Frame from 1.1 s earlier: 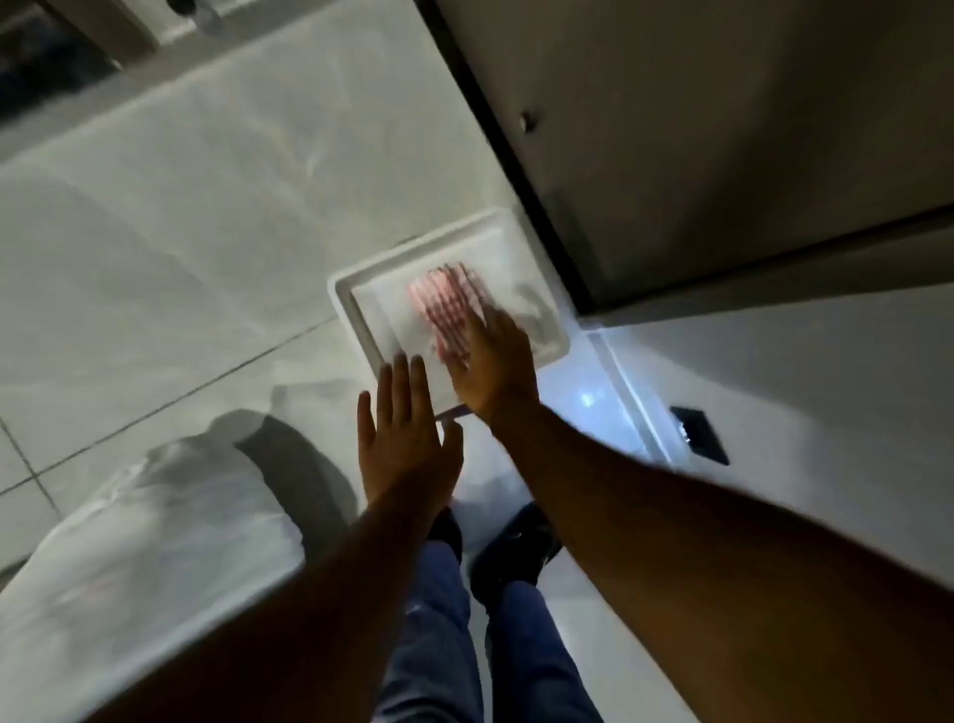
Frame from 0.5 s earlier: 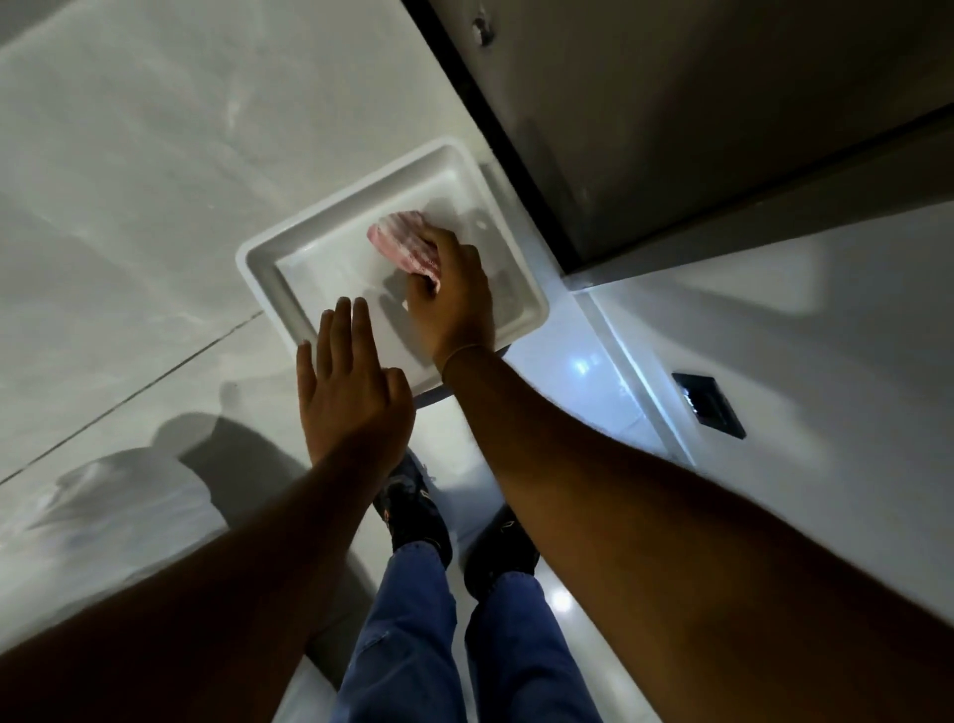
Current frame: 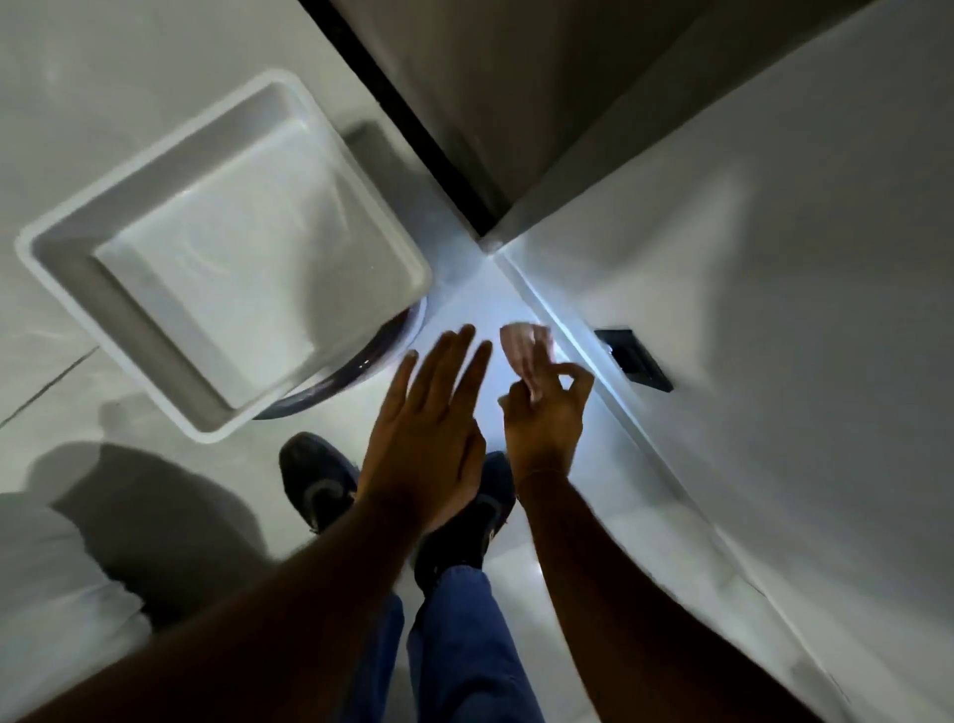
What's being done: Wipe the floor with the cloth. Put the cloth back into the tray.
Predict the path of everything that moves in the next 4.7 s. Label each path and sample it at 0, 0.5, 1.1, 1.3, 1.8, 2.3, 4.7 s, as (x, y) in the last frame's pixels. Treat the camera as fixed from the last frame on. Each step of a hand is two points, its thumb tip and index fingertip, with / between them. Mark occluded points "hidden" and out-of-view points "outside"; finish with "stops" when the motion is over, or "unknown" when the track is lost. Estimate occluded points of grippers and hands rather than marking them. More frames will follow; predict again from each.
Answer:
pink striped cloth: (526, 352) (510, 326) (575, 402) (563, 386) (549, 370) (666, 489) (627, 493)
left hand: (473, 421)/(475, 341) (463, 446)/(489, 398) (463, 444)/(484, 402) (458, 451)/(478, 409) (453, 464)/(469, 430) (471, 466)/(485, 435) (444, 517)/(467, 481)
right hand: (523, 387)/(541, 338) (523, 359)/(507, 326) (584, 438)/(586, 388) (573, 421)/(575, 378) (578, 403)/(559, 362) (644, 495)/(655, 499) (632, 516)/(627, 505)

